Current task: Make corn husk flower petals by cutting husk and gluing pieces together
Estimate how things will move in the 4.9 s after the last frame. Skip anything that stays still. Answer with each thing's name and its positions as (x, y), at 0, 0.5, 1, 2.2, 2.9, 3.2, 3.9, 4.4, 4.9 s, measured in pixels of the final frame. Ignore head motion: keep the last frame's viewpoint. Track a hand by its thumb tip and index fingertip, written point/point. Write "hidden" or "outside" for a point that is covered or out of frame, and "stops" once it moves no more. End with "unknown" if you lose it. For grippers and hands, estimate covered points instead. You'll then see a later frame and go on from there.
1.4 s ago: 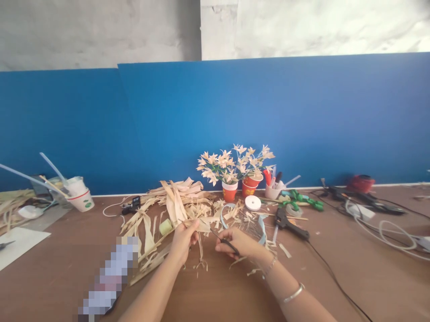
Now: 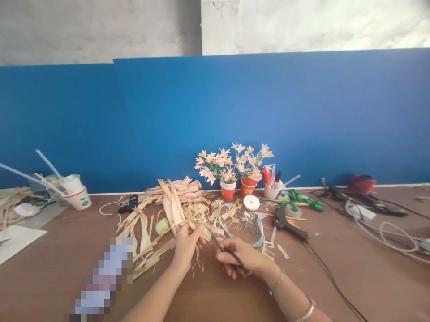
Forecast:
right hand: (217, 256)/(220, 260) (217, 253)/(220, 256) (217, 254)/(221, 257) (218, 258)/(223, 261) (218, 259)/(224, 262) (218, 259)/(224, 263) (220, 264)/(225, 267) (222, 267)/(225, 269) (223, 267)/(226, 270)

